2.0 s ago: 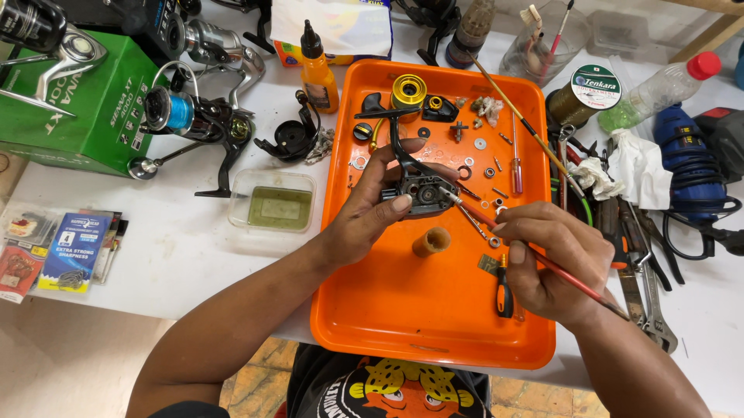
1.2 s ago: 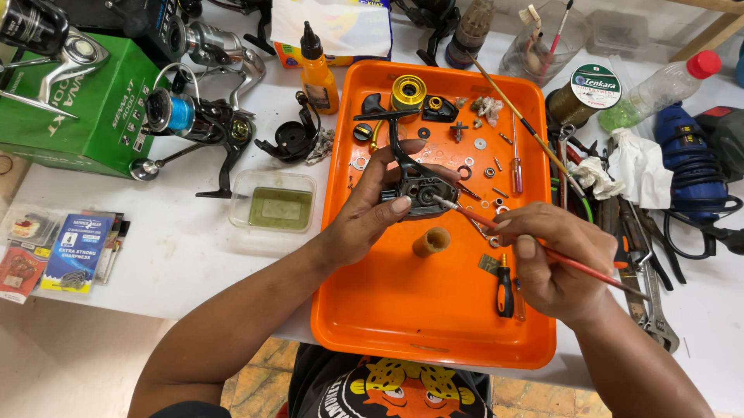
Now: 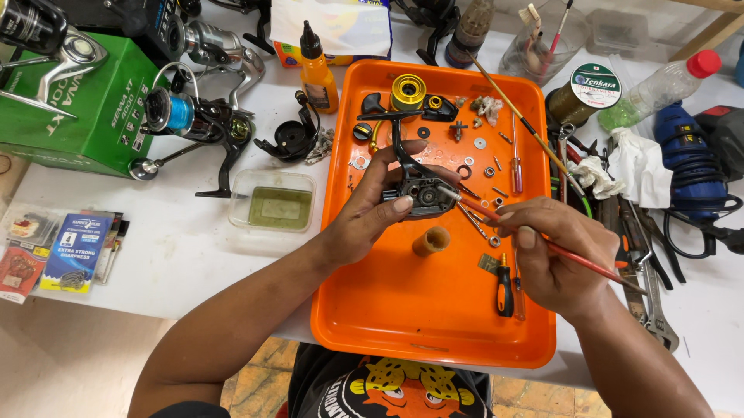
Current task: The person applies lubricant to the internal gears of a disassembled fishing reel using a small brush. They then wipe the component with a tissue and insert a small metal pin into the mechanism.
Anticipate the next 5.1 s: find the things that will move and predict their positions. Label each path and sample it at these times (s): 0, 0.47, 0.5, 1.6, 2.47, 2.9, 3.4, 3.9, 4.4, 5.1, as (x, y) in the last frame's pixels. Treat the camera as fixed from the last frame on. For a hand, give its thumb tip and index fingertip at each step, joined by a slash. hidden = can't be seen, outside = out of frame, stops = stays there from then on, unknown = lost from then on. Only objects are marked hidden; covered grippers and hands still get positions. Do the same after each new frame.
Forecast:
black fishing reel body: (423, 192) (404, 165) (405, 165) (412, 174) (418, 187) (418, 186) (418, 186) (421, 186) stops
long red-handled brush: (542, 242) (567, 251) (555, 249) (575, 261) (525, 248) (519, 248) (513, 254) (492, 265) (502, 259) (526, 261)
left hand: (409, 201)/(425, 150) (388, 170)/(391, 127) (389, 172)/(390, 129) (396, 179)/(403, 133) (403, 191)/(416, 145) (403, 191)/(416, 144) (405, 194)/(415, 139) (407, 195)/(417, 141) (411, 197)/(420, 140) (405, 200)/(420, 144)
right hand: (526, 228)/(510, 226) (538, 237)/(524, 234) (528, 235)/(518, 234) (558, 248)/(536, 241) (513, 241)/(499, 229) (508, 241)/(493, 228) (488, 249)/(482, 229) (476, 266)/(466, 246) (480, 259)/(475, 240) (507, 257)/(490, 234)

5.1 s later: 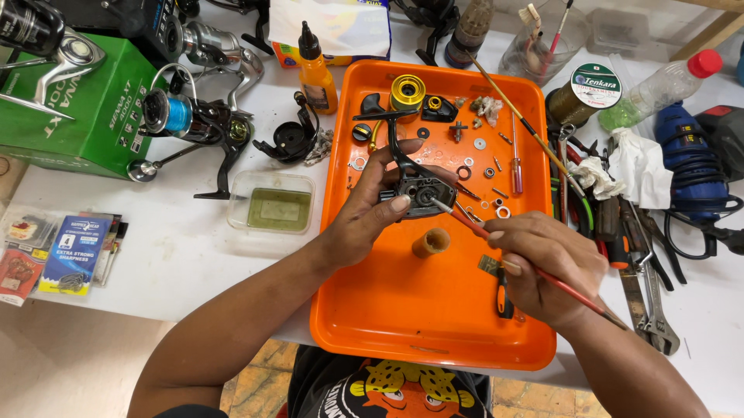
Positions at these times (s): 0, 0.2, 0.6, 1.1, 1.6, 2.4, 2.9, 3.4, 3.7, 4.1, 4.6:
long red-handled brush: (527, 264) (520, 263) (521, 273) (509, 279) (509, 279) (517, 258) (513, 251) (568, 270) (523, 267) (516, 267) (524, 270)
left hand: (404, 202)/(419, 145) (406, 205)/(421, 146) (410, 209)/(424, 147) (408, 212)/(428, 155) (408, 213)/(427, 156) (401, 192)/(411, 142) (400, 189)/(410, 139) (402, 198)/(414, 143) (411, 216)/(421, 153) stops
right hand: (507, 260)/(490, 236) (499, 263)/(487, 239) (495, 271)/(483, 246) (481, 275)/(470, 252) (483, 275)/(470, 251) (493, 248)/(488, 248) (490, 242)/(485, 244) (562, 259)/(532, 249) (511, 265)/(495, 247) (502, 266)/(485, 246) (512, 268)/(493, 247)

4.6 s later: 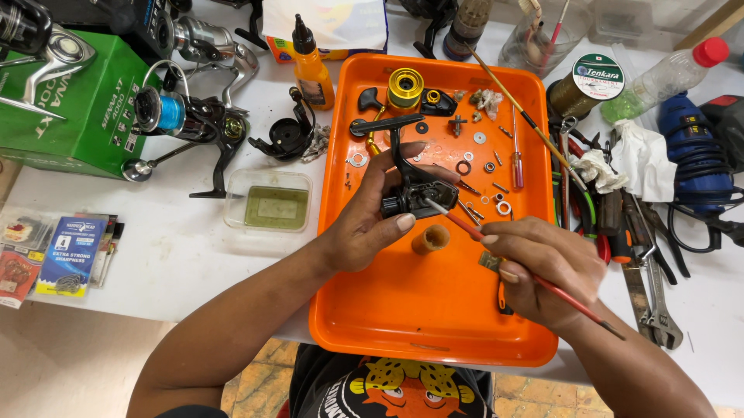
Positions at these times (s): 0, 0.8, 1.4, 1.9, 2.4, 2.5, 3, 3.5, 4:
black fishing reel body: (424, 195) (422, 192) (422, 192) (423, 192) (423, 191) (421, 191) (422, 192) (401, 170) (391, 161)
long red-handled brush: (524, 268) (514, 268) (531, 271) (529, 268) (529, 265) (530, 266) (524, 264) (580, 197) (535, 178)
left hand: (411, 218)/(422, 153) (410, 212)/(419, 148) (410, 212)/(419, 148) (411, 212)/(420, 149) (409, 212)/(420, 150) (409, 212)/(418, 149) (410, 214)/(421, 149) (390, 183)/(389, 125) (376, 178)/(373, 117)
right hand: (512, 266)/(493, 244) (497, 264)/(484, 244) (520, 263)/(503, 244) (517, 262)/(498, 243) (517, 257)/(501, 238) (518, 258)/(502, 242) (511, 259)/(493, 241) (562, 217)/(554, 183) (530, 194)/(514, 174)

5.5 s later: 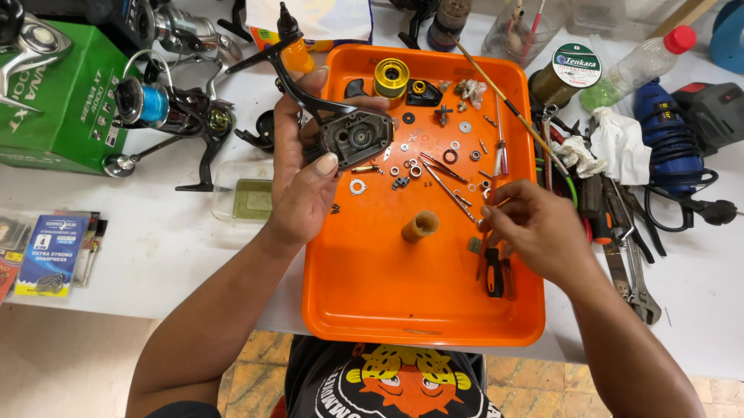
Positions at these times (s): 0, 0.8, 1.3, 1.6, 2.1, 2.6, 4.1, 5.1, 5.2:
black fishing reel body: (352, 134) (350, 137) (342, 131) (328, 124) (325, 122) (297, 104) (345, 133) (396, 174) (401, 178)
thin dark red brush: (445, 167) (445, 167) (445, 169) (454, 165) (456, 162) (397, 273) (390, 275) (403, 286) (403, 286)
metal tweezers: (442, 170) (442, 170) (442, 170) (454, 160) (453, 154) (380, 271) (360, 271) stops
left hand: (330, 155)/(324, 80) (329, 159)/(327, 84) (318, 150)/(313, 78) (305, 146)/(298, 69) (301, 145)/(291, 67) (274, 124)/(258, 51) (325, 151)/(323, 80) (378, 188)/(394, 114) (385, 193)/(399, 119)
right hand: (485, 211)/(492, 211) (463, 173)/(469, 176) (455, 171)/(466, 170) (465, 166)/(469, 169) (466, 161)/(469, 159) (394, 277)/(406, 274) (385, 286)/(392, 274) (411, 203)/(423, 156) (409, 203)/(426, 159)

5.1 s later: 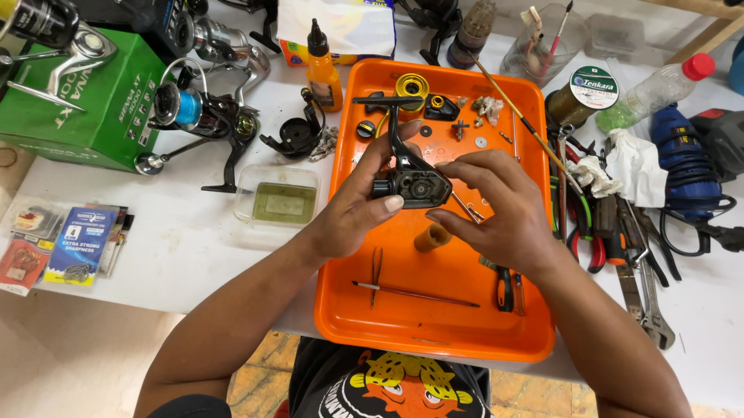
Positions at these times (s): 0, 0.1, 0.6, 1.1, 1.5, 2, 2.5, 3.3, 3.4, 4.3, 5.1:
black fishing reel body: (416, 185) (420, 189) (435, 184) (439, 188) (443, 185) (436, 184) (433, 192) (426, 209) (428, 213) (428, 215) (407, 198)
left hand: (399, 197)/(417, 128) (405, 203)/(422, 133) (403, 198)/(413, 133) (408, 194)/(421, 142) (416, 205)/(420, 139) (425, 223)/(418, 145) (422, 234)/(422, 154) (451, 252)/(436, 166) (455, 254)/(437, 168) (452, 254)/(428, 170) (435, 245)/(406, 152)
right hand: (428, 214)/(442, 169) (426, 214)/(445, 172) (440, 197)/(463, 166) (438, 209)/(466, 182) (444, 205)/(477, 168) (439, 205)/(466, 159) (437, 219)/(462, 172) (427, 210)/(446, 177) (427, 208)/(446, 180) (432, 212)/(444, 184) (475, 191)/(493, 145)

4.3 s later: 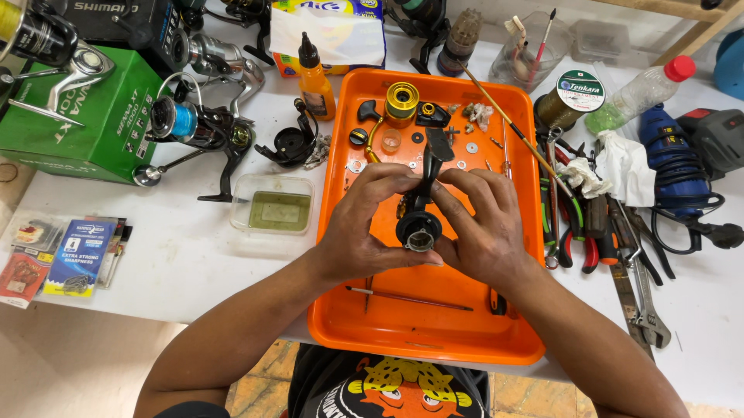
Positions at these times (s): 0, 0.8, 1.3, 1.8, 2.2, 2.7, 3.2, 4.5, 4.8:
black fishing reel body: (418, 219) (397, 203) (388, 194) (395, 201) (402, 211) (415, 217) (415, 215) (422, 231) (410, 223)
crumpled white tissue: (582, 178) (582, 178) (582, 178) (584, 178) (575, 161) (454, 241) (451, 247) (454, 241) (439, 246)
left hand: (442, 256)/(416, 176) (425, 248)/(395, 158) (410, 230)/(382, 148) (415, 239)/(392, 150) (422, 256)/(409, 170) (401, 251)/(430, 180) (404, 247)/(434, 185) (440, 270)/(436, 185) (431, 259)/(433, 173)
right hand: (423, 216)/(434, 189) (463, 195)/(479, 149) (632, 127)/(630, 117) (577, 173)/(579, 170) (571, 174)/(583, 152) (448, 237)/(436, 223) (434, 246)/(427, 224) (437, 248)/(444, 234) (441, 240)/(424, 228)

